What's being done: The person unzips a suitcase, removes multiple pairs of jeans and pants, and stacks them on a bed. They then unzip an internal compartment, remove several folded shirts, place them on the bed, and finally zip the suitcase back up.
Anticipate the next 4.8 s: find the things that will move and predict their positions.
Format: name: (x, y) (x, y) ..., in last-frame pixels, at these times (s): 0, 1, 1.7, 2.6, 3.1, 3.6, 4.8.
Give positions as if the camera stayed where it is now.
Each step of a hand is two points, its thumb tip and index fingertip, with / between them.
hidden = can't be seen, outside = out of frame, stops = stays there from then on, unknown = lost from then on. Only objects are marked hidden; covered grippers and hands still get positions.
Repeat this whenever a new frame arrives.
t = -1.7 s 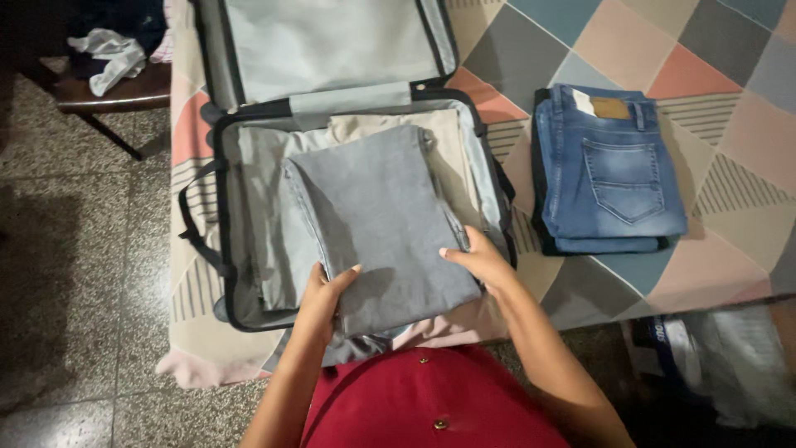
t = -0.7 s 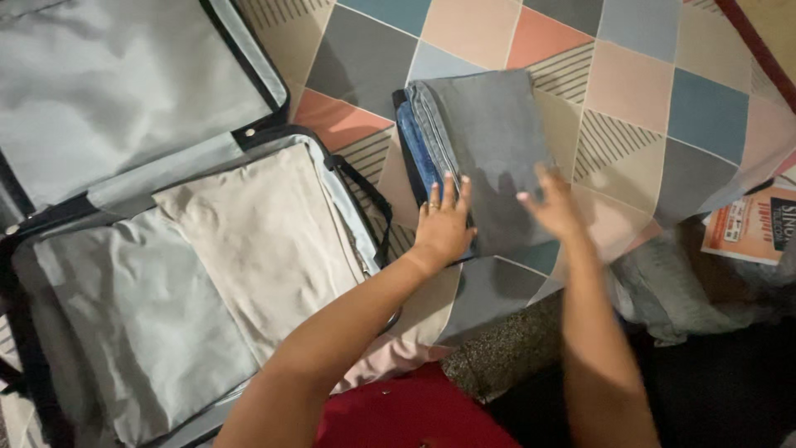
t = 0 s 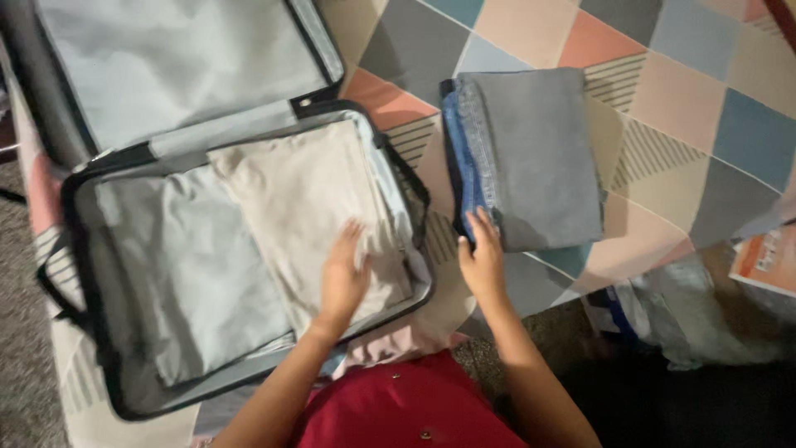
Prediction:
folded beige pants: (313, 218) (300, 229) (284, 252) (248, 337) (545, 197) (605, 134) (312, 314)
folded pale grey-green pants: (199, 271) (199, 271) (199, 271) (199, 271) (199, 271) (199, 271) (231, 255)
left hand: (368, 256)/(363, 228) (324, 264)/(327, 250) (282, 288)/(278, 279) (284, 288)/(287, 266) (484, 232)/(463, 186) (530, 233)/(537, 188) (215, 314)/(168, 301)
right hand: (462, 239)/(470, 211) (399, 250)/(420, 233) (375, 230)/(375, 218) (382, 231)/(389, 218) (603, 179)/(622, 149) (538, 192)/(558, 164) (290, 286)/(305, 289)

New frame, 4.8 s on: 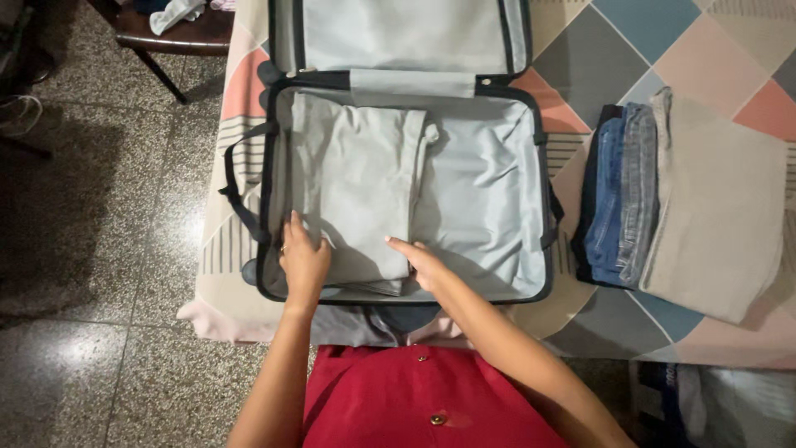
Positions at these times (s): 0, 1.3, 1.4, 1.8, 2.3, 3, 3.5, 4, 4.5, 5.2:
folded pale grey-green pants: (358, 193) (678, 200) (737, 192) (661, 189) (675, 205) (726, 200) stops
black strap with buckle socket: (556, 212) (556, 212) (556, 212) (556, 212) (556, 212) (557, 208) (554, 194) (560, 215) (469, 214) (458, 210)
left hand: (323, 240)/(290, 214) (668, 228)/(641, 154) (712, 234)/(683, 157) (651, 270)/(668, 226) (605, 279)/(637, 255) (401, 243)/(393, 204) (398, 241)/(386, 214) (395, 244)/(385, 216) (392, 245)/(382, 218) (258, 202)/(254, 201)
right hand: (389, 240)/(393, 248) outside outside (686, 247)/(731, 238) (652, 252)/(683, 235) (547, 219)/(568, 216) (530, 212)/(549, 186) (553, 221)/(572, 195) (430, 238)/(417, 221) (393, 256)/(379, 234)

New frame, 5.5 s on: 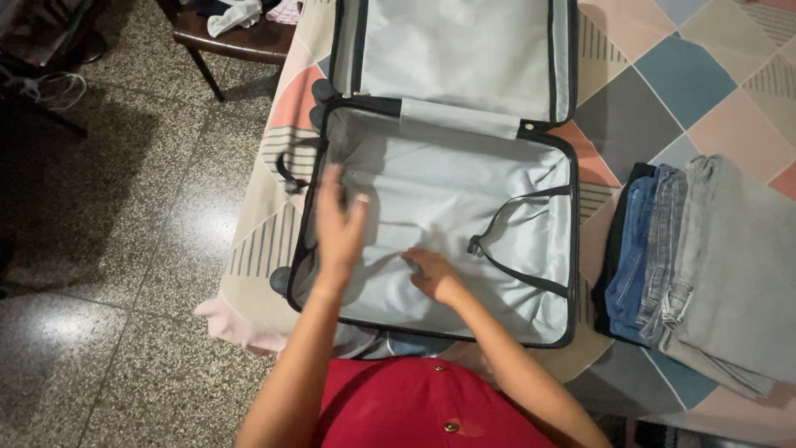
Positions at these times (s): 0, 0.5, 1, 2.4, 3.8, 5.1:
black strap with buckle prong: (292, 182) (393, 216) stops
grey zippered suitcase divider flap: (454, 52) (454, 52) (454, 52) (457, 31) (452, 33) (469, 36)
left hand: (359, 202)/(336, 172) (408, 268)/(418, 245) (413, 242)/(412, 241) (358, 105)/(361, 81) (358, 108)/(360, 83) (394, 65)/(385, 36)
right hand: (414, 276)/(404, 255) (427, 272)/(421, 252) (431, 252)/(421, 247) (366, 112)/(366, 106) (366, 112)/(366, 105) outside

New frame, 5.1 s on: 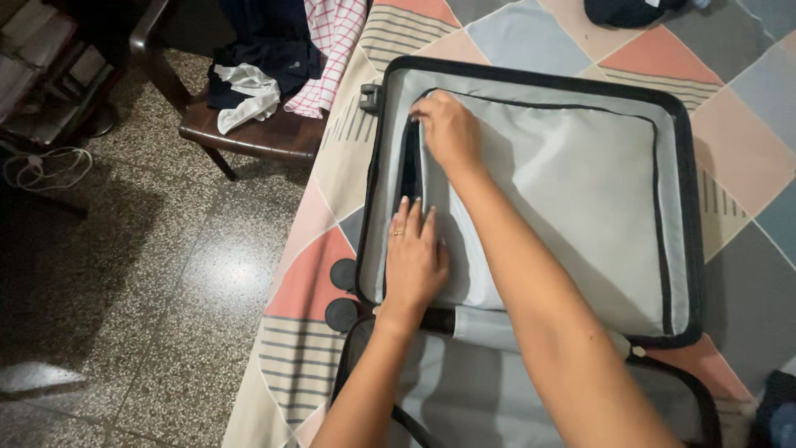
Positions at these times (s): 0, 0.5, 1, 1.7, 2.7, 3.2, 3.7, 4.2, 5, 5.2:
grey zippered suitcase divider flap: (545, 212) (543, 212) (517, 218) (509, 223) (510, 208) (502, 200) (503, 334) (468, 363) (511, 331) (511, 331)
left hand: (440, 244)/(430, 208) (445, 248)/(446, 224) (432, 246)/(428, 220) (426, 248)/(424, 224) (414, 243)/(410, 217) (418, 238)/(406, 227) (402, 381)/(402, 365) outside (467, 392)/(475, 375) (455, 379)/(464, 369)
right hand: (419, 116)/(413, 114) (500, 84)/(495, 80) (643, 117)/(640, 113) (656, 176)/(655, 175) (660, 340)/(658, 339) (614, 275)/(626, 265) (624, 447)/(628, 420) outside (456, 267)/(491, 236) (466, 262)/(490, 224)

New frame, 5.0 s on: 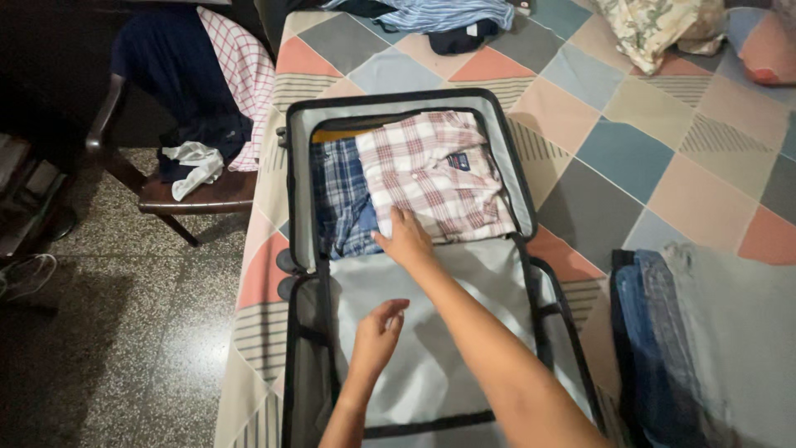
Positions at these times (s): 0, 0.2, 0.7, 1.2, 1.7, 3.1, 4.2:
pink and white plaid shirt: (435, 178) (436, 178) (424, 165) (430, 381) (435, 381) outside outside
left hand: (400, 314)/(405, 303) (397, 316)/(404, 310) (390, 303)/(406, 296) (354, 354)/(381, 341) (380, 394)/(373, 375) outside outside
right hand: (376, 234)/(395, 205) (387, 232)/(397, 201) (446, 209)/(435, 192) outside/(476, 441) (501, 381)/(520, 361) outside outside

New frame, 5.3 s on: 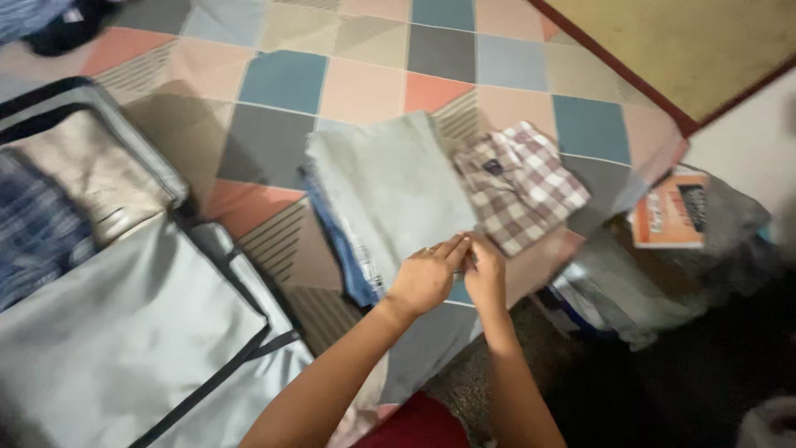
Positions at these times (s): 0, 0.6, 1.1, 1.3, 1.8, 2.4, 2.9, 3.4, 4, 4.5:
blue plaid shirt: (40, 224) (40, 224) (40, 224) (66, 254) (61, 260) (140, 285) (250, 351) (240, 350) (394, 249) (533, 214)
left hand: (447, 271)/(462, 240) (166, 326)/(162, 305) (60, 346)/(52, 331) (51, 338)/(46, 327) (68, 335)/(68, 320) (2, 394)/(40, 345) (138, 434)/(165, 422) (182, 427)/(181, 410) (336, 323)/(338, 297) (504, 261)/(498, 237)
right hand: (464, 249)/(462, 233) (220, 294)/(215, 291) (135, 257)/(130, 246) (129, 250)/(138, 250) (88, 251)/(104, 252) (181, 275)/(183, 277) (312, 356)/(325, 344) (272, 349)/(268, 327) (471, 278)/(473, 257) (602, 223)/(609, 203)

